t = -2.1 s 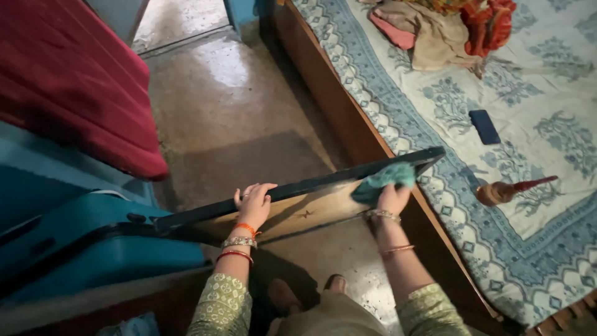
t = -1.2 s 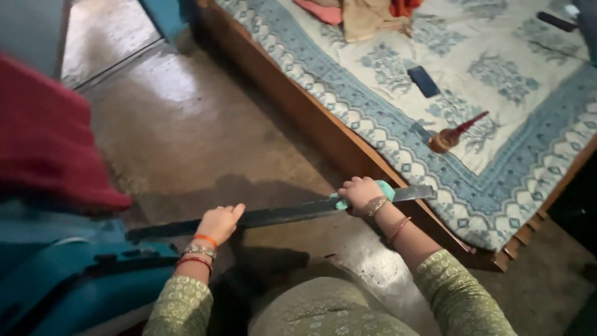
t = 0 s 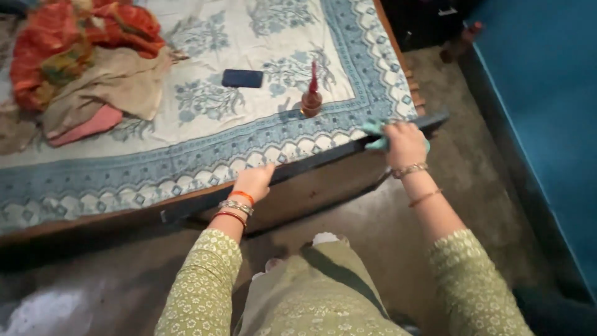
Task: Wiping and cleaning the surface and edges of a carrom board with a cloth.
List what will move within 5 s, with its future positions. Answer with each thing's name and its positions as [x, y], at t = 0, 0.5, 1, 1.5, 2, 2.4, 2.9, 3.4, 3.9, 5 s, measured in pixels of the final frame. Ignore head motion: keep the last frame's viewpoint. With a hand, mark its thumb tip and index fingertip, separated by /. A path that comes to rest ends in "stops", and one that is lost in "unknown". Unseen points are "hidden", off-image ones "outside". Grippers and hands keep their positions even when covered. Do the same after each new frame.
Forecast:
black-framed wooden carrom board: [308, 189] [319, 187] [318, 186] [313, 176] [298, 163] [303, 176] [316, 204] [308, 219] [303, 211] [291, 205]
teal cleaning cloth: [382, 136] [412, 214] [413, 214] [368, 176] [352, 135] [352, 125] [309, 149] [357, 171] [244, 162] [206, 176]
left hand: [267, 186]/[269, 172] [267, 166]/[268, 150] [276, 168]/[270, 144] [249, 154]/[271, 133] [249, 144]/[259, 119] [258, 140]/[265, 118] [268, 161]/[263, 144] [207, 194]/[172, 185] [197, 184]/[163, 173] [188, 190]/[188, 178]
right hand: [383, 145]/[384, 131] [414, 216]/[420, 211] [417, 210]/[418, 207] [376, 166]/[376, 164] [333, 139]/[358, 137] [338, 128]/[354, 122] [288, 156]/[298, 148] [341, 177]/[345, 170] [222, 173]/[232, 170] [208, 191]/[196, 181]

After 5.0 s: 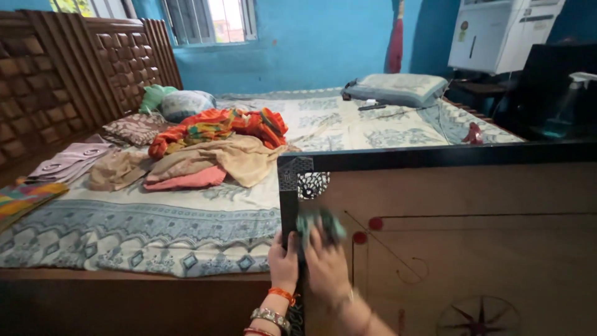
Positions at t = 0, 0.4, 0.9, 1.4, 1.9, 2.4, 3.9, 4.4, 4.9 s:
black-framed wooden carrom board: [471, 289] [474, 282] [487, 291] [452, 310] [464, 303] [475, 323] [473, 332] [468, 327] [468, 322]
teal cleaning cloth: [320, 226] [319, 279] [370, 186] [359, 195] [341, 263] outside [314, 303] outside [280, 172]
left hand: [295, 234]/[294, 230] [291, 232]/[290, 230] [295, 236]/[292, 234] [294, 232]/[293, 231] [321, 228]/[306, 225] [319, 231]/[306, 228] [300, 267]/[301, 251] [307, 281]/[295, 255] [268, 235]/[295, 234]
right hand: [316, 255]/[306, 229] [310, 303]/[309, 288] [356, 213]/[360, 188] [332, 218]/[345, 193] [322, 285]/[326, 262] outside [296, 332]/[301, 308] outside [280, 216]/[281, 211]

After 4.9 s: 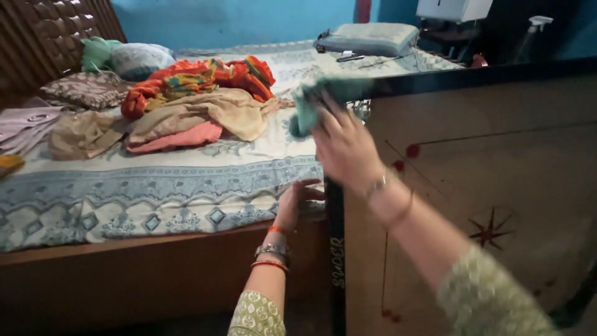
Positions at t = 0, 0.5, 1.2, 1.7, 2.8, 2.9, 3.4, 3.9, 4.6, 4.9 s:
black-framed wooden carrom board: [489, 231] [486, 238] [497, 238] [493, 235] [478, 240] [477, 241] [481, 241] [489, 242] [479, 247] [476, 242]
teal cleaning cloth: [322, 103] [323, 194] hidden hidden outside [323, 327] [322, 317] outside [352, 232] [341, 272]
left hand: [293, 178]/[316, 178] [310, 190]/[316, 187] [345, 227]/[322, 197] [342, 228]/[319, 201] [337, 256]/[313, 199] [336, 257]/[312, 200] [335, 257]/[311, 201] [338, 258]/[313, 202] [333, 261]/[310, 205] [334, 261]/[310, 206]
right hand: [321, 148]/[321, 144] [319, 233]/[321, 227] unknown

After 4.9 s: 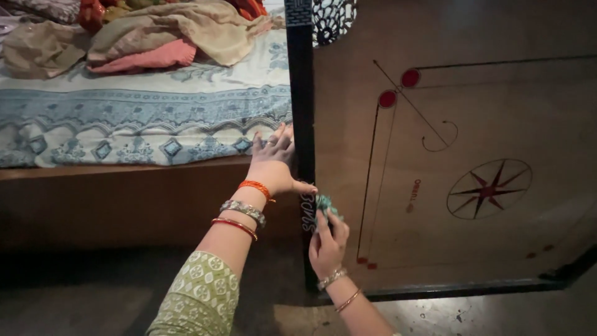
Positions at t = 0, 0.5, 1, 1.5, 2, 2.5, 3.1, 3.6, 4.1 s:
black-framed wooden carrom board: [488, 190] [492, 190] [494, 190] [499, 190] [492, 190] [505, 191] [516, 181] [506, 190] [497, 180]
teal cleaning cloth: [325, 207] [325, 281] [358, 298] [361, 299] [370, 295] [375, 302] [426, 290] [368, 297] [402, 284]
left hand: [315, 196]/[297, 132] [320, 197]/[303, 131] [320, 200]/[299, 137] [321, 201]/[302, 136] [319, 200]/[298, 138] [324, 198]/[297, 138] [340, 193]/[297, 153] [333, 199]/[289, 160] [318, 196]/[281, 167]
right hand: [321, 231]/[320, 211] [329, 301]/[323, 279] [373, 307]/[361, 294] [361, 304]/[359, 303] [386, 304]/[378, 294] [372, 293]/[370, 292] [436, 288]/[433, 280] [371, 297]/[369, 298] [413, 288]/[411, 281]

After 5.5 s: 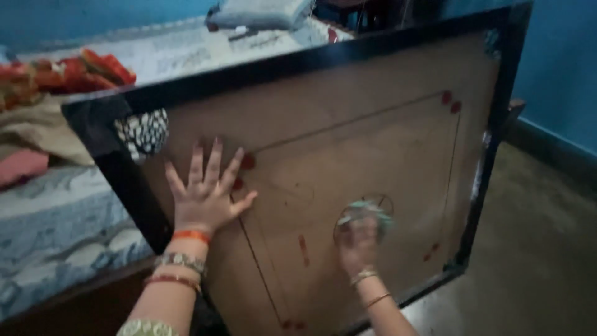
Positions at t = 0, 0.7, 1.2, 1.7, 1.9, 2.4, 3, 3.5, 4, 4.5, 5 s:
black-framed wooden carrom board: [362, 220] [363, 245] [373, 247] [379, 253] [381, 249] [381, 249] [378, 253] [377, 249] [372, 248] [372, 249] [377, 250]
teal cleaning cloth: [365, 217] [336, 166] [360, 169] [430, 239] [452, 266] [311, 218] [434, 282] [346, 241] [348, 153] [399, 180] [403, 247]
left hand: [256, 194]/[241, 148] [266, 218]/[251, 177] [272, 220]/[255, 177] [272, 222]/[253, 176] [272, 221]/[254, 175] [271, 218]/[254, 175] [269, 220]/[251, 177] [270, 218]/[254, 176] [267, 214]/[254, 177] stops
right hand: [347, 224]/[351, 208] [329, 183]/[320, 162] [347, 186]/[345, 162] [419, 245]/[432, 228] [441, 267]/[459, 257] [302, 232]/[300, 212] [422, 286]/[439, 276] [328, 250]/[340, 230] [337, 171]/[329, 150] [381, 187]/[391, 167] [390, 266]/[403, 239]

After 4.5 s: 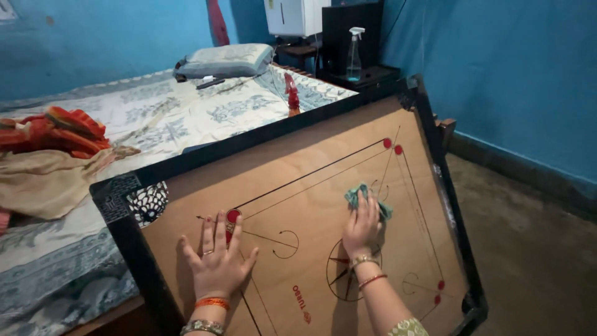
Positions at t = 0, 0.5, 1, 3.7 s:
black-framed wooden carrom board: [353, 267] [356, 266] [352, 280] [316, 266]
teal cleaning cloth: [368, 202] [382, 262] outside outside
left hand: [256, 249]/[239, 217] [254, 248]/[237, 216] [241, 318]/[249, 275] outside
right hand: [353, 210]/[359, 192] [374, 282]/[381, 254] outside/[367, 329] outside

